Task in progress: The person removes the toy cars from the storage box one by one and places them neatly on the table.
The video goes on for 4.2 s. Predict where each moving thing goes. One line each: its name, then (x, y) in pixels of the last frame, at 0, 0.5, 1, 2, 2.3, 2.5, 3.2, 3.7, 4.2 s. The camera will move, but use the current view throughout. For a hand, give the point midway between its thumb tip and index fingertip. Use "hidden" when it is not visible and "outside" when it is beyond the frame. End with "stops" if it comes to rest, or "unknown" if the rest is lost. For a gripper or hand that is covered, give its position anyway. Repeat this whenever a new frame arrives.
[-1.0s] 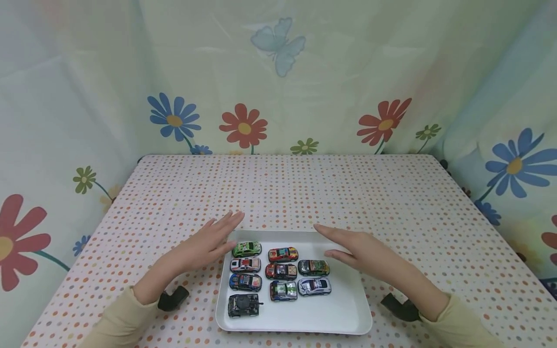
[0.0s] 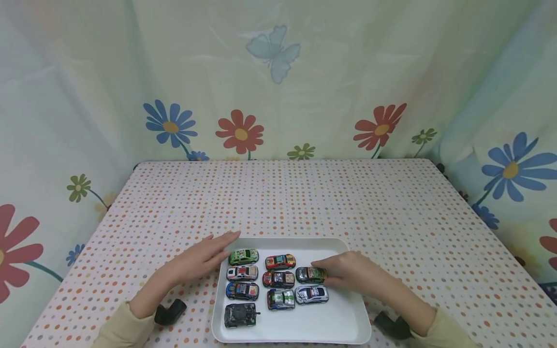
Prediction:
black and green toy car: (312, 275) (314, 270) (326, 219) (319, 213) stops
right hand: (329, 275) (333, 269) (346, 220) (336, 213) (337, 212) (338, 208) (323, 282) (324, 295) (328, 287)

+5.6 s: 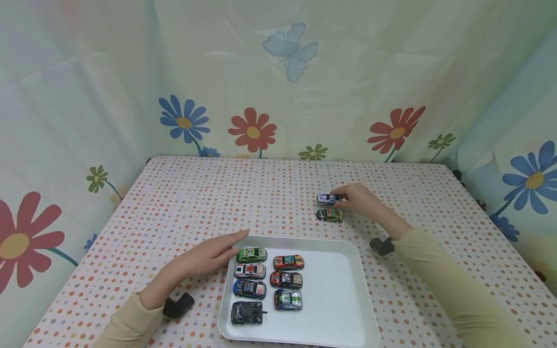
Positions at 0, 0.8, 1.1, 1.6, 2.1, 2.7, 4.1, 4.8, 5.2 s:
green and white striped toy car: (288, 300) (288, 300) (288, 300) (288, 300) (287, 299) (287, 301) (287, 238) (301, 216) (299, 222)
right hand: (346, 200) (346, 202) (344, 197) (306, 290) (305, 305) (305, 303) (305, 241) (315, 218) (314, 224)

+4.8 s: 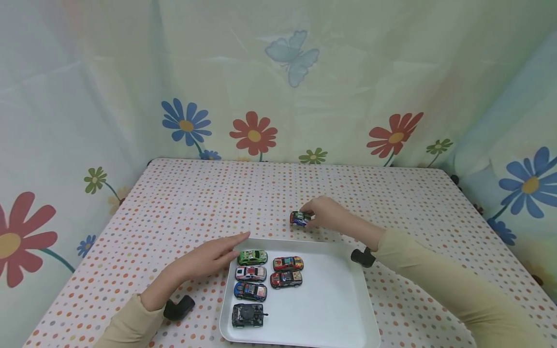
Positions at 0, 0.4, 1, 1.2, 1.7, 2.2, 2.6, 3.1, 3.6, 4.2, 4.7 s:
dark red and black toy car: (286, 279) (286, 279) (286, 279) (286, 279) (286, 279) (285, 279) (284, 280) (285, 258) (301, 202) (297, 197) (298, 192)
right hand: (315, 220) (314, 227) (315, 227) (317, 219) (307, 240) (305, 280) (305, 283) (305, 261) (316, 207) (315, 201) (316, 196)

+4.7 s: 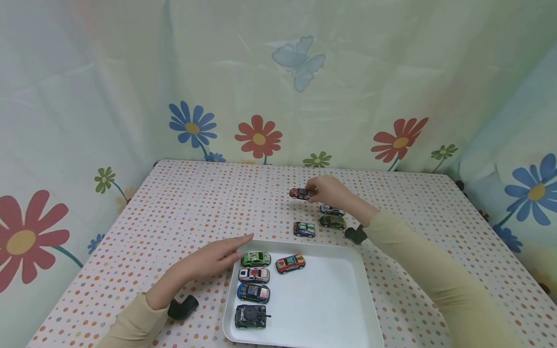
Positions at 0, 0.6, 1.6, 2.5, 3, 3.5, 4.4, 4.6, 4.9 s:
dark red and black toy car: (302, 194) (300, 207) stops
orange-red toy car: (291, 263) (291, 263) (291, 263) (292, 263) (292, 265) (292, 265) (288, 244) (290, 219) (296, 194)
right hand: (319, 198) (318, 210) (319, 205) (306, 265) (307, 266) (306, 266) (302, 245) (304, 221) (310, 197)

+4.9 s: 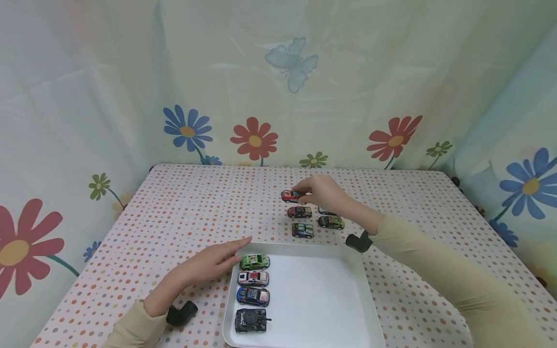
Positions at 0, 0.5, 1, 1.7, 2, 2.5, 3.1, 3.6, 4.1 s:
left hand: (259, 248) (260, 248) (260, 247) (259, 247) (259, 247) (259, 248) (259, 247) (259, 246) (276, 264)
right hand: (307, 197) (313, 188) (312, 192) (311, 197) (310, 193) (326, 200) (370, 275) (374, 281) (375, 280)

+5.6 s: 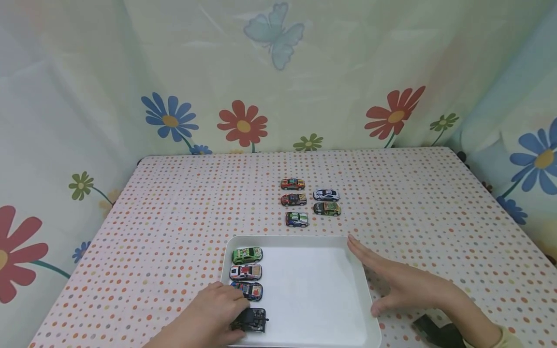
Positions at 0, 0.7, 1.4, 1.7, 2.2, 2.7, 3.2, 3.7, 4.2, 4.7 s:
black toy tank: (250, 319) (243, 241) (249, 200) (251, 207) (254, 212) stops
left hand: (257, 323) (253, 243) (259, 202) (262, 209) (266, 213) (264, 217) (252, 214) (257, 285) (257, 298) (263, 300)

